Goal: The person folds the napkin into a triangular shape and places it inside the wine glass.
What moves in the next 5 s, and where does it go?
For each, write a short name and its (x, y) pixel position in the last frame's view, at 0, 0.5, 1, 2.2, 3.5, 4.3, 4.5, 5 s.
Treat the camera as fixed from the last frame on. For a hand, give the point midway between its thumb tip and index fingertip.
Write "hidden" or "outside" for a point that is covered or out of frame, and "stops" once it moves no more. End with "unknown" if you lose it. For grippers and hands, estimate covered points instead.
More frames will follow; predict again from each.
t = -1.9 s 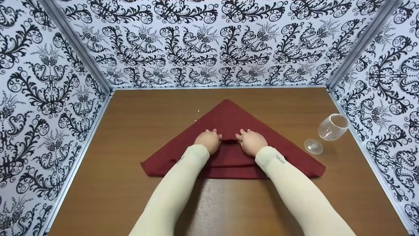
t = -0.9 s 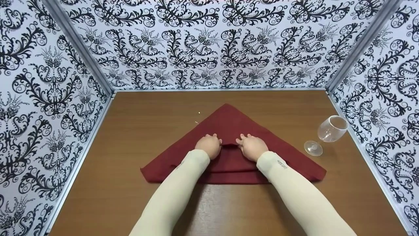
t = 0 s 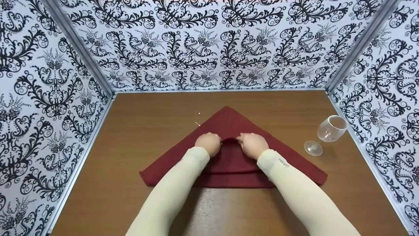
dark red cloth napkin: (230, 155) (230, 155) (230, 156) (230, 163) stops
left hand: (222, 146) (223, 141) (223, 140) (223, 138) (220, 135) (220, 137) (220, 139) (221, 135)
right hand: (239, 143) (239, 140) (239, 141) (238, 137) (238, 139) (239, 142) (239, 142) (239, 134)

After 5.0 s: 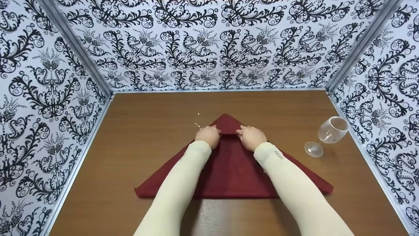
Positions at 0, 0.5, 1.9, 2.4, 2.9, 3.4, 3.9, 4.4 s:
dark red cloth napkin: (230, 167) (230, 167) (231, 170) (230, 170) (231, 170) (231, 172) (232, 178) (232, 176)

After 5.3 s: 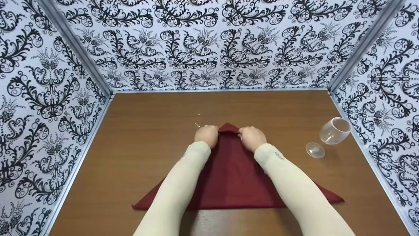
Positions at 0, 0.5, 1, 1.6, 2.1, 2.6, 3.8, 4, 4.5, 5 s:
left hand: (217, 135) (217, 134) (216, 132) (216, 132) (215, 132) (214, 134) (223, 173) unknown
right hand: (241, 138) (241, 137) (244, 134) (244, 135) (245, 134) (247, 135) (241, 168) (241, 169) unknown

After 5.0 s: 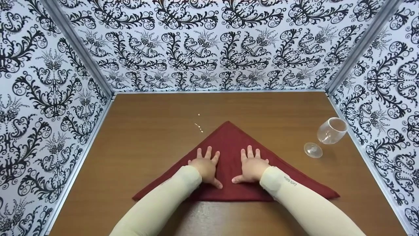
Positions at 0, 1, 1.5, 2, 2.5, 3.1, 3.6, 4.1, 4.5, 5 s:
dark red cloth napkin: (232, 171) (228, 157) (228, 157) (226, 150) (225, 144) stops
left hand: (222, 171) (218, 157) (219, 167) unknown
right hand: (239, 167) (233, 153) (239, 163) (236, 156) unknown

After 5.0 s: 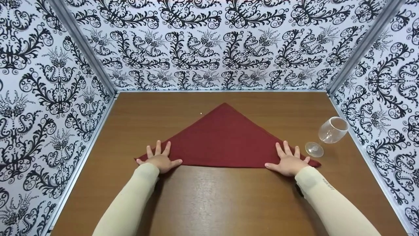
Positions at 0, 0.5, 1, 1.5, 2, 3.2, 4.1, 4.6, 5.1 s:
dark red cloth napkin: (227, 143) (227, 143) (226, 142) (226, 140) (227, 136) (227, 134) (228, 131) stops
left hand: (177, 154) (174, 153) (185, 148) (200, 150) (198, 144) (217, 145) unknown

